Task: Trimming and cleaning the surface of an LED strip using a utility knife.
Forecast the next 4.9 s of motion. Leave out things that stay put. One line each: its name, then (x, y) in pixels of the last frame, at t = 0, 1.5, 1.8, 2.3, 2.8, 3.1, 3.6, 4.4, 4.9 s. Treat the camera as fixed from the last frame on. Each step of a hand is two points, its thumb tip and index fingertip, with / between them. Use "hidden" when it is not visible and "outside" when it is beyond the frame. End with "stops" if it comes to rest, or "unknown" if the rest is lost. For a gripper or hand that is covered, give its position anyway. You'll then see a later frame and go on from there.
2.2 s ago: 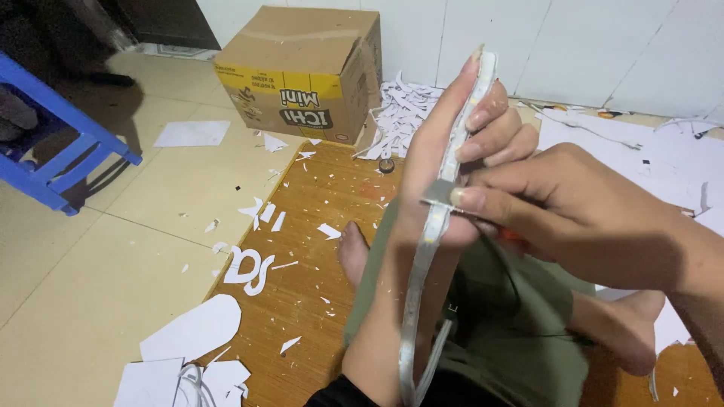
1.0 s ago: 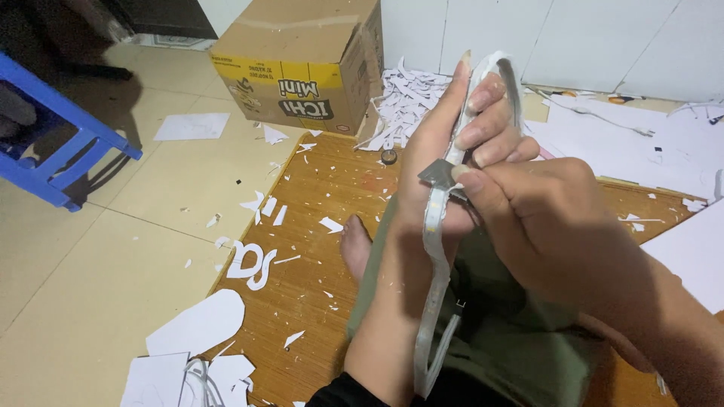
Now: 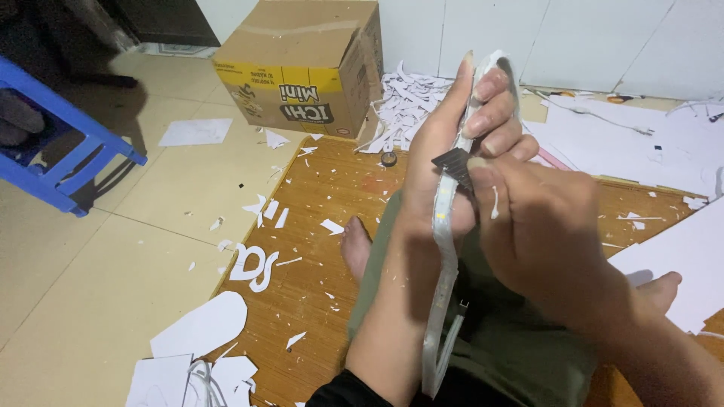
white LED strip: (462, 145) (423, 151) (437, 154) (439, 158) (424, 144) (422, 143) (440, 170) (410, 168) (410, 175)
orange utility knife: (462, 173) (495, 234) (478, 211) (481, 208) (488, 236) (470, 237) (487, 228) (469, 265) (442, 156)
left hand: (461, 61)/(474, 97) (391, 62)/(434, 88) (395, 72)/(436, 76) (381, 74)/(426, 67) (395, 60)/(432, 84) (395, 63)/(433, 91) (420, 70)/(459, 106) (377, 88)/(405, 123) (408, 96)/(440, 96)
right hand: (485, 176)/(478, 195) (491, 191)/(470, 224) (487, 197)/(483, 220) (473, 209)/(465, 211) (442, 239)/(463, 214) (418, 247)/(450, 228) (433, 223)/(463, 247) (448, 213)/(439, 256) (465, 137)/(482, 177)

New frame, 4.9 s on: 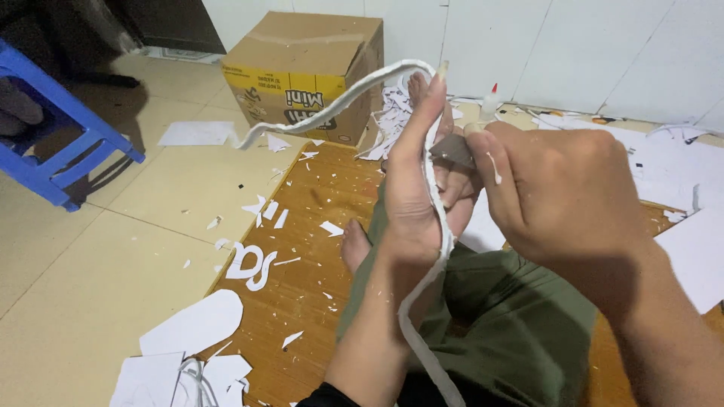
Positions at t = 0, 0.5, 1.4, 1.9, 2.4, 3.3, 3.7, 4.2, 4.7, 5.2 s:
white LED strip: (429, 170) (440, 147) (442, 128) (445, 142) (445, 169) (420, 97) (506, 98) outside (458, 40) (484, 15)
orange utility knife: (459, 153) (450, 168) (449, 149) (454, 164) (534, 219) (496, 194) (560, 189) (588, 109) (577, 107) (486, 148)
left hand: (432, 95)/(460, 98) (445, 91)/(460, 73) (447, 92)/(419, 48) (457, 85)/(415, 62) (462, 87)/(477, 97) (395, 26)/(415, 39) (428, 175)/(492, 160) (517, 151)/(552, 181) (443, 83)/(481, 129) (438, 48)/(463, 139)
right hand: (483, 135)/(496, 174) (467, 163)/(493, 208) (465, 138)/(471, 165) (481, 153)/(491, 176) (450, 204)/(496, 238) (452, 209)/(472, 226) (514, 145)/(488, 154) (561, 48)/(521, 50) (603, 26)/(529, 124) (512, 130)/(504, 169)

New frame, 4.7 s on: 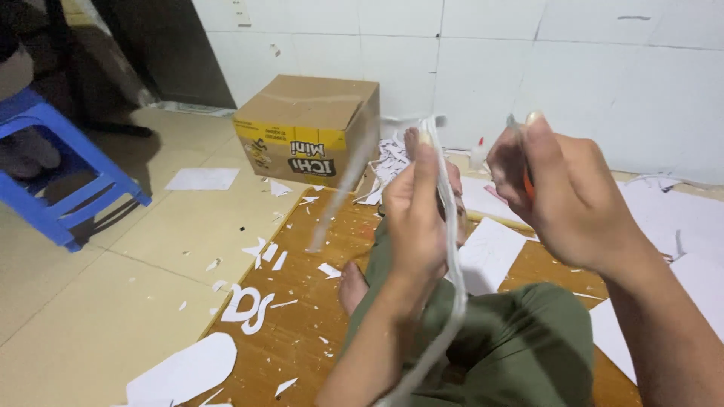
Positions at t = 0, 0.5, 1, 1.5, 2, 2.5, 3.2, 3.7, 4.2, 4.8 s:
white LED strip: (430, 122) (439, 113) (437, 90) (423, 79) (412, 94) (393, 104) (328, 123) (377, 132) (464, 141) (459, 158)
orange utility knife: (527, 175) (454, 207) (439, 213) (441, 179) (407, 216) (412, 215) (404, 259) (493, 229) (494, 269) (493, 268)
left hand: (419, 154)/(453, 191) (408, 133)/(430, 201) (410, 100)/(430, 158) (393, 101)/(423, 160) (387, 112)/(402, 168) (368, 121)/(394, 168) (318, 134)/(362, 144) (354, 116)/(409, 150) (458, 114)/(479, 155) (454, 123)/(463, 185)
right hand: (536, 117)/(493, 187) (472, 193)/(471, 224) (457, 201)/(476, 246) (464, 163)/(482, 227) (420, 209)/(434, 249) (425, 204)/(446, 260) (418, 243)/(433, 283) (440, 225)/(447, 243) (444, 253)/(474, 191) (450, 266)/(478, 243)

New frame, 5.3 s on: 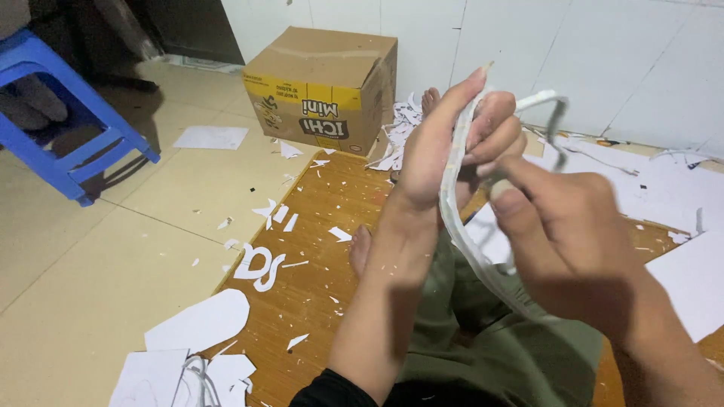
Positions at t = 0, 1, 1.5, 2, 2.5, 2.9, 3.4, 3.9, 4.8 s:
white LED strip: (473, 104) (458, 96) (430, 97) (467, 89) (459, 76) (451, 78) (458, 67) (431, 91) (393, 44)
orange utility knife: (498, 187) (497, 226) (480, 246) (512, 203) (494, 215) (521, 198) (452, 167) (465, 187) (474, 190)
left hand: (482, 75)/(468, 140) (467, 69)/(445, 123) (424, 59)/(436, 114) (414, 77)/(492, 106) (426, 73)/(465, 117) (421, 80)/(443, 104) (435, 74)/(439, 99) (420, 87)/(432, 98) (384, 34)/(392, 73)
right hand: (502, 189)/(480, 205) (453, 194)/(466, 224) (433, 260)/(456, 255) (466, 194)/(479, 220) (471, 221)/(467, 212) (475, 207)/(471, 214) (450, 157)/(463, 189) (437, 198)/(453, 202) (468, 199)/(452, 239)

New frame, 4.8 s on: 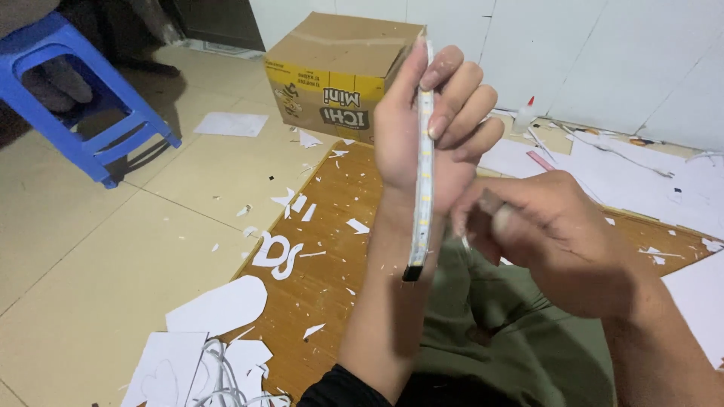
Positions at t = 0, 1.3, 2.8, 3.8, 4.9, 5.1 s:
white LED strip: (428, 57) (492, 29) (478, 50) (451, 45) (453, 44) (443, 43)
orange utility knife: (498, 209) (505, 249) (493, 211) (473, 228) (456, 245) (455, 243)
left hand: (419, 45)/(425, 86) (503, 50)/(542, 23) (501, 71)/(547, 74) (475, 64)/(515, 61) (479, 61)/(516, 60) (467, 57)/(506, 57)
right hand: (492, 219)/(470, 254) (469, 231)/(456, 252) (513, 195)/(516, 245) (500, 205)/(504, 215) (483, 224)/(489, 246) (480, 228)/(489, 270)

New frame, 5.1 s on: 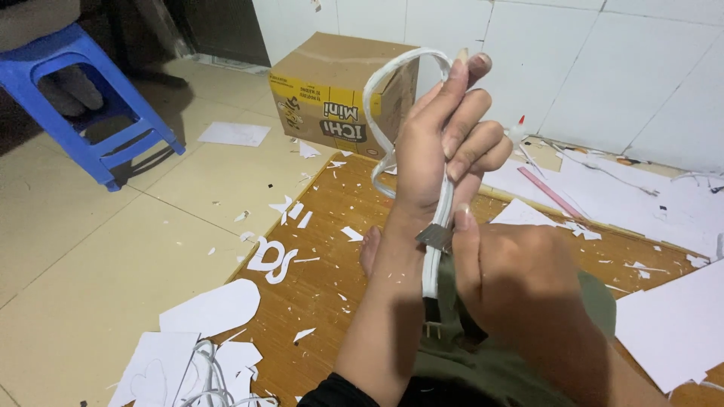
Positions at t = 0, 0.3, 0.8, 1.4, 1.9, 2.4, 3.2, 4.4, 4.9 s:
white LED strip: (428, 52) (427, 53) (429, 57) (439, 58) (453, 56) (462, 58) (408, 98) (490, 114) (554, 117)
orange utility knife: (441, 239) (431, 253) (467, 197) (475, 195) (486, 199) (483, 199) (482, 207) (579, 258) (670, 263)
left hand: (449, 64)/(484, 65) (449, 64)/(479, 65) (452, 76)/(495, 70) (469, 78)/(516, 75) (485, 80)/(537, 86) (494, 84)/(541, 92) (471, 91)/(523, 104) (503, 113)/(541, 115) (542, 130)/(531, 171)
right hand: (464, 224)/(473, 265) (451, 233)/(469, 266) (496, 177)/(504, 223) (502, 189)/(513, 233) (510, 183)/(520, 242) (510, 188)/(520, 234) (510, 185)/(525, 231) (539, 238)/(519, 247) (664, 229)/(645, 238)

